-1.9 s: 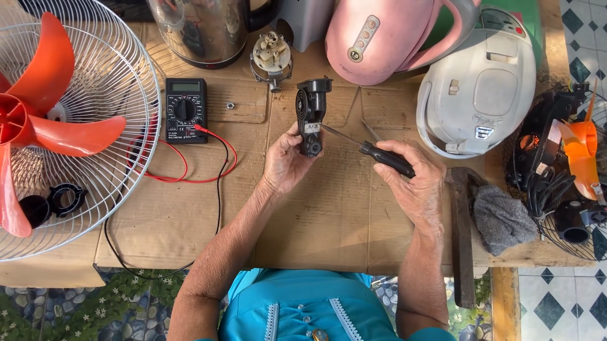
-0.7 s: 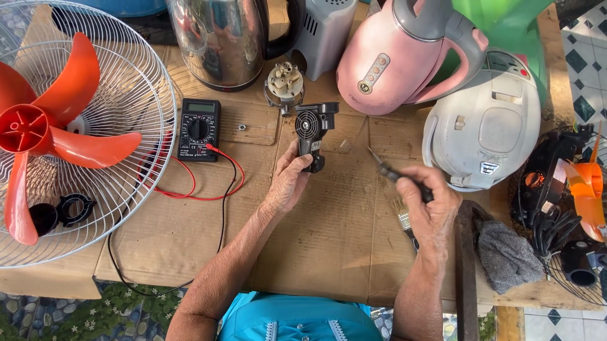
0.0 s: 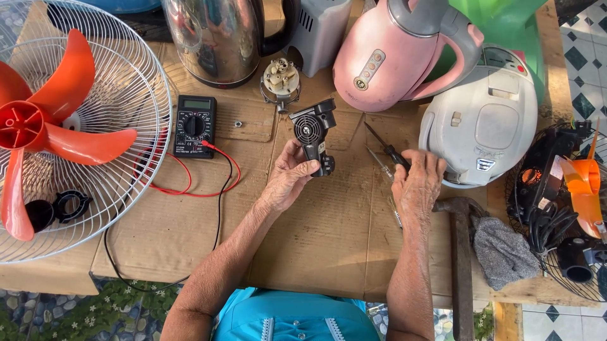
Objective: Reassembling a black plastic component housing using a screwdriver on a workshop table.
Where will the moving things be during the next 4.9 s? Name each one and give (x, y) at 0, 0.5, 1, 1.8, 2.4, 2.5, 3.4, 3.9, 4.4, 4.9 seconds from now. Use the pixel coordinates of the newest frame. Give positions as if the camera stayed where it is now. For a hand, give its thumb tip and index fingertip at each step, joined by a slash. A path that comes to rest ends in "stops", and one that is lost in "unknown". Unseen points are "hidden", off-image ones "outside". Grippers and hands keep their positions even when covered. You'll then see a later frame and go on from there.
black plastic housing: (313, 135) (321, 144) (329, 146) (326, 145) stops
left hand: (321, 160)/(313, 141) (333, 175)/(319, 149) (337, 178)/(325, 152) stops
right hand: (400, 168)/(407, 155) (334, 170)/(342, 164) (337, 174)/(344, 168) (342, 173)/(348, 160) (340, 180)/(345, 158) (338, 179)/(343, 155) (343, 172)/(346, 175) (335, 178)/(341, 166) (340, 181)/(344, 161) (340, 173)/(344, 169)

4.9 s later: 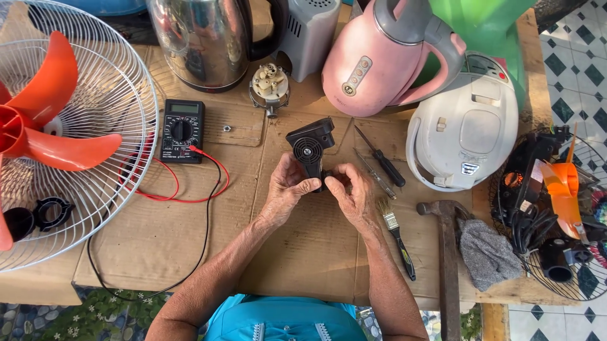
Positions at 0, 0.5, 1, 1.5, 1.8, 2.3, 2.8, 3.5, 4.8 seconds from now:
black plastic housing: (310, 151) (305, 149) (308, 151) (293, 135) (300, 123) (305, 126) (297, 122) (304, 127) (315, 139)
left hand: (324, 179)/(311, 159) (320, 177)/(304, 156) (321, 179)/(305, 156) (307, 156)/(295, 143) (306, 140)/(299, 128) (308, 145)/(300, 132) (304, 141)/(298, 122) (310, 145)/(301, 129) (316, 150)/(314, 129)
right hand: (327, 178)/(332, 173) (320, 179)/(326, 168) (321, 177)/(329, 172) (309, 164)/(318, 161) (308, 159)/(319, 151) (305, 161)/(317, 153) (309, 153)/(319, 146) (309, 154)/(319, 145) (321, 133)/(328, 106)

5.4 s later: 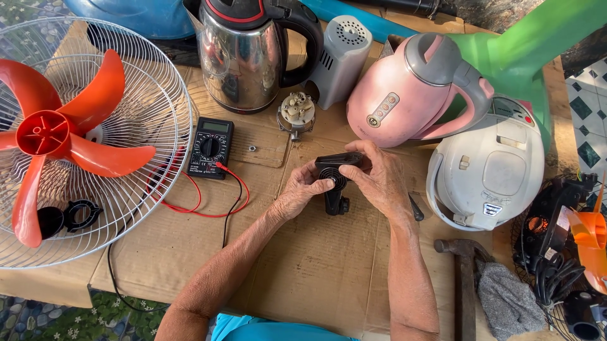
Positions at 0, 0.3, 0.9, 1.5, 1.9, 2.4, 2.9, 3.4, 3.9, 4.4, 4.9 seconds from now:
black plastic housing: (335, 179) (333, 179) (341, 177) (340, 182) (329, 184) (344, 188) (322, 200) (302, 220) (323, 205) (342, 207) (342, 206)
small metal nut: (252, 149) (252, 149) (252, 149) (252, 149) (252, 149) (252, 149) (252, 149) (297, 149) (353, 148) hidden hidden
left hand: (339, 181)/(336, 164) (341, 186)/(335, 168) (343, 193)/(333, 169) (348, 200)/(331, 180) (345, 195)/(324, 179) (348, 199)/(333, 185) (330, 216)/(310, 200) (315, 233)/(291, 216) (327, 216)/(309, 200) (340, 213)/(335, 192) (340, 212)/(337, 193)
right hand: (339, 166)/(348, 148) (342, 167)/(342, 144) (345, 187)/(344, 154) (324, 207)/(333, 157) (310, 201)/(320, 156) (359, 164)/(361, 137) (298, 145)/(292, 142) (249, 145)/(251, 146) (352, 149)/(351, 140) (362, 197)/(359, 194) (356, 196)/(353, 192)

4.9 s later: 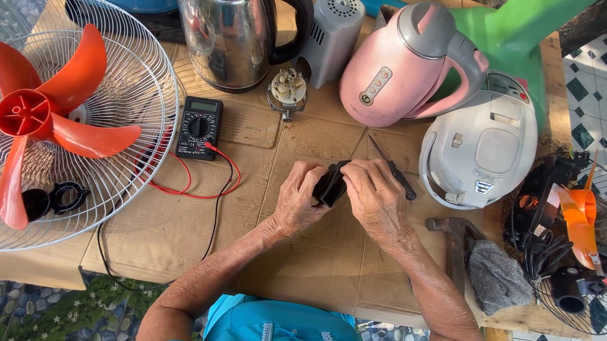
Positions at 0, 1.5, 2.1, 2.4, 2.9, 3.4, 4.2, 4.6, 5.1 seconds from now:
black plastic housing: (331, 184) (329, 221) (320, 189) (330, 165) (342, 165) (340, 181) (344, 190) (345, 191) (349, 187)
clear tester screwdriver: (385, 189) (385, 189) (385, 189) (385, 189) (385, 185) (405, 179) (405, 199) (403, 199) (388, 182)
left hand: (331, 191)/(327, 171) (320, 234)/(326, 205) (323, 209)/(315, 172) (338, 180)/(325, 153) (351, 177)/(339, 154) (348, 189)/(337, 166) (345, 203)/(342, 174) (347, 203)/(343, 175) (348, 199)/(346, 171)
right hand: (344, 173)/(342, 169) (245, 129)/(241, 123) (268, 120)/(259, 116) (380, 137)/(378, 130) (391, 197)/(399, 193) (410, 190)/(418, 189) (418, 206)/(421, 200) (415, 206)/(417, 198) (405, 196)/(396, 179)

